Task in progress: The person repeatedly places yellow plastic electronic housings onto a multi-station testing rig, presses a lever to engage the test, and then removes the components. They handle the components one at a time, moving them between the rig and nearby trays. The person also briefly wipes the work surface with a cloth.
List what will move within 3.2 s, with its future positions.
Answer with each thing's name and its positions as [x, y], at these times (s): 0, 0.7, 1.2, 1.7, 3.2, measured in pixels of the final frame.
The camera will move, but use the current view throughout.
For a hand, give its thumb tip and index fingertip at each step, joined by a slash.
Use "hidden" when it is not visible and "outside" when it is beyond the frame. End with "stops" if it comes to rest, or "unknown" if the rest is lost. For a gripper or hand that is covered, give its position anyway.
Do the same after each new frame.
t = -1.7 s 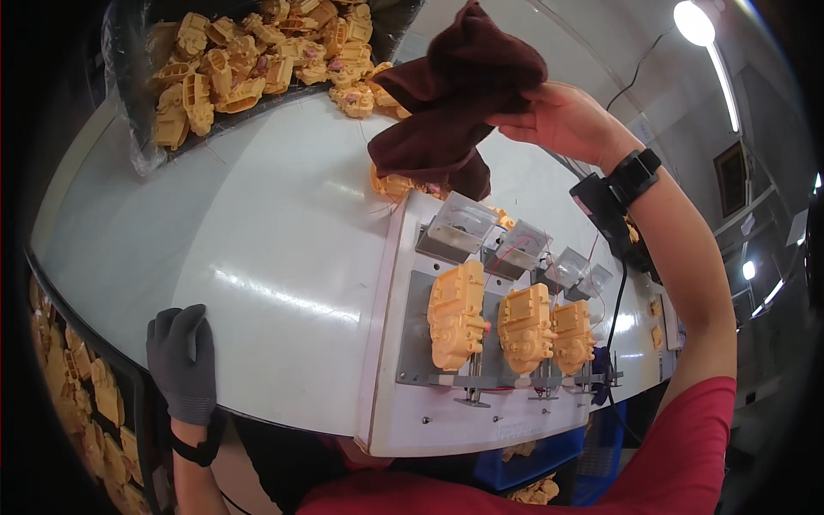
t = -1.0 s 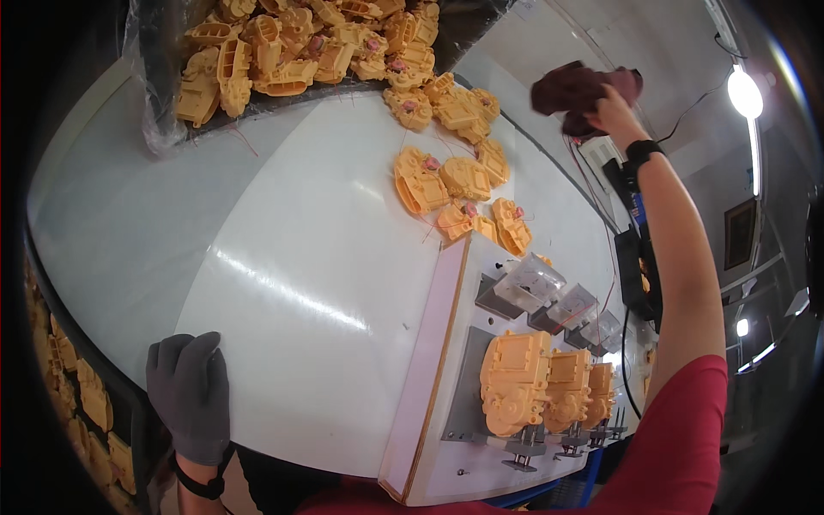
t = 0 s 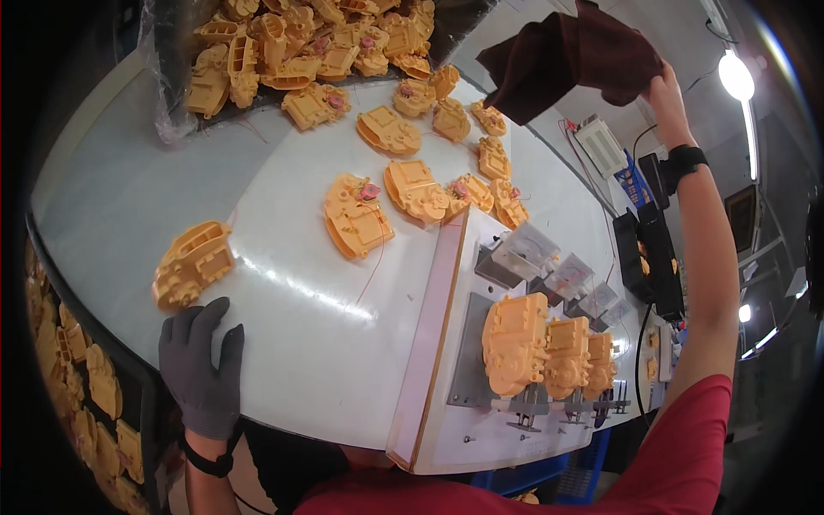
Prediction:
dark brown cloth: [573, 61] [462, 92] [536, 67] [441, 98] [613, 154]
yellow plastic housing: [193, 264] [167, 252] stops
yellow plastic housing: [357, 215] [292, 252] stops
yellow plastic housing: [416, 192] [383, 235] [372, 264] stops
yellow plastic housing: [470, 196] [412, 194] [397, 214] stops
yellow plastic housing: [389, 130] [324, 160] [303, 169] [282, 171] [251, 180]
left hand: [230, 333]/[222, 306] [227, 331]/[221, 305] [224, 336]/[220, 311] [224, 330]/[221, 306] [218, 322]/[220, 305]
right hand: [650, 77]/[641, 59] [536, 68]/[509, 63] [564, 74]/[558, 62] [511, 67]/[481, 58] [648, 140]/[645, 131]

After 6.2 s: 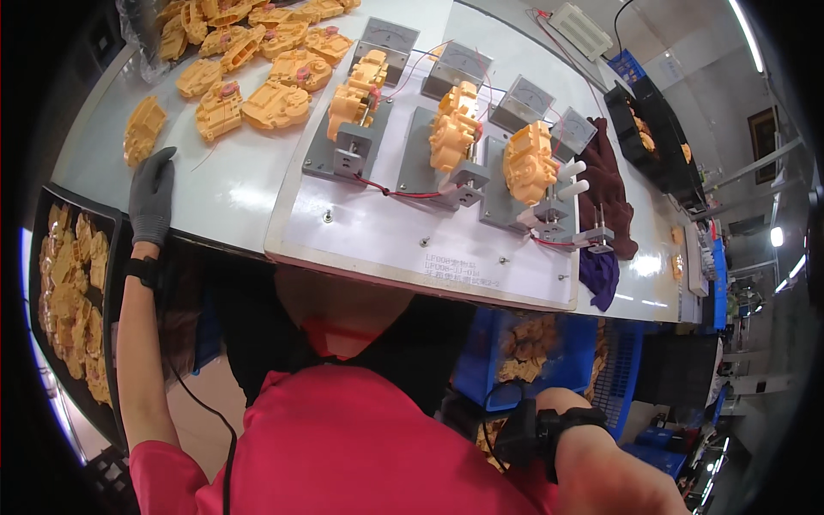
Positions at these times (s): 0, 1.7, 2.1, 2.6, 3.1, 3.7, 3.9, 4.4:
left hand: [164, 167]/[167, 152] [163, 171]/[166, 157] [166, 172]/[168, 158] [311, 240]/[316, 213] [305, 235]/[309, 218] [283, 225]/[286, 209] stops

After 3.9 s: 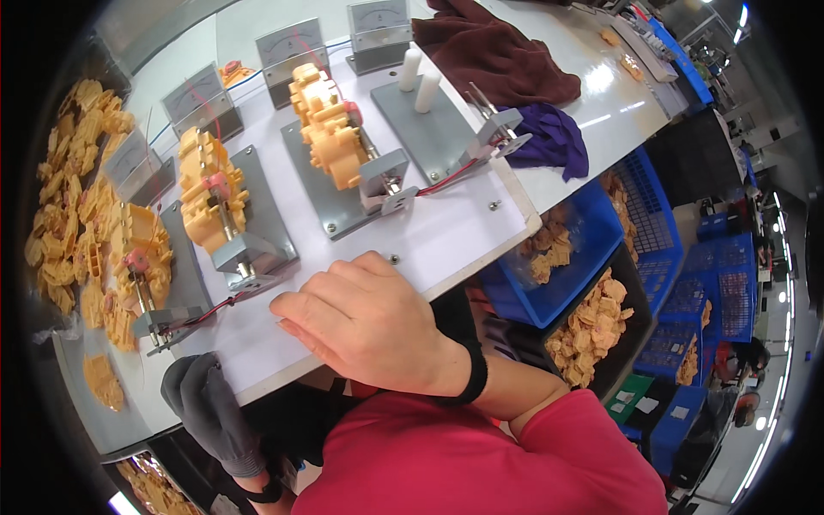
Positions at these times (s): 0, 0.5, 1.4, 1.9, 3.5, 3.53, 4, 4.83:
yellow plastic housing: [139, 264] [139, 264] [139, 264] [139, 237] hidden hidden hidden hidden
left hand: [211, 379]/[206, 360] [217, 378]/[209, 364] [231, 356]/[219, 344] [152, 235]/[127, 188] [194, 341]/[160, 302] stops
right hand: [293, 323]/[287, 310] [300, 317]/[290, 308] [265, 371]/[238, 342] [205, 387]/[173, 348] [312, 309]/[311, 301] [313, 308]/[312, 300] [315, 313]/[308, 304] [317, 312]/[312, 309]

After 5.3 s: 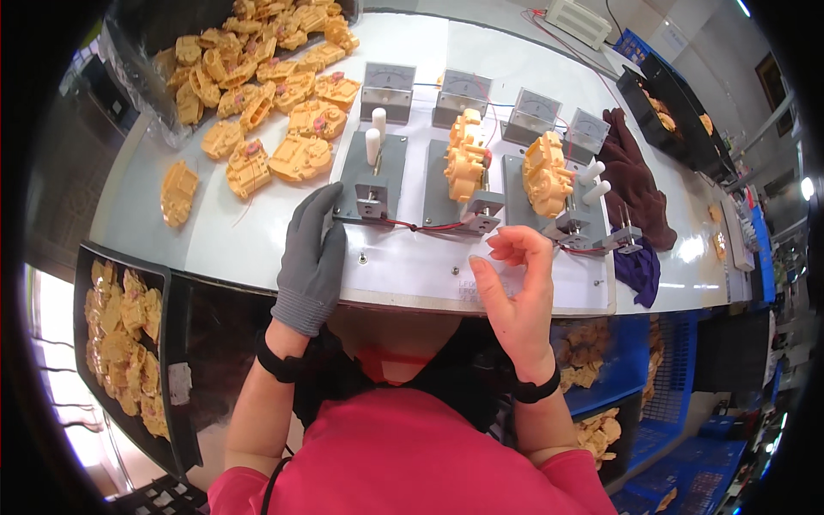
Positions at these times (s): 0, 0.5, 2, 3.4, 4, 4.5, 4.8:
left hand: [334, 231]/[333, 190] [328, 231]/[328, 190] [491, 162]/[462, 115] [100, 271]/[88, 267] [319, 225]/[313, 187] [318, 228]/[315, 193] [319, 230]/[316, 195]
right hand: [471, 265]/[502, 235] [476, 266]/[498, 243] [459, 272]/[473, 238] [475, 280]/[504, 224] [557, 257]/[572, 247] [536, 281]/[539, 273] [538, 283]/[541, 274]

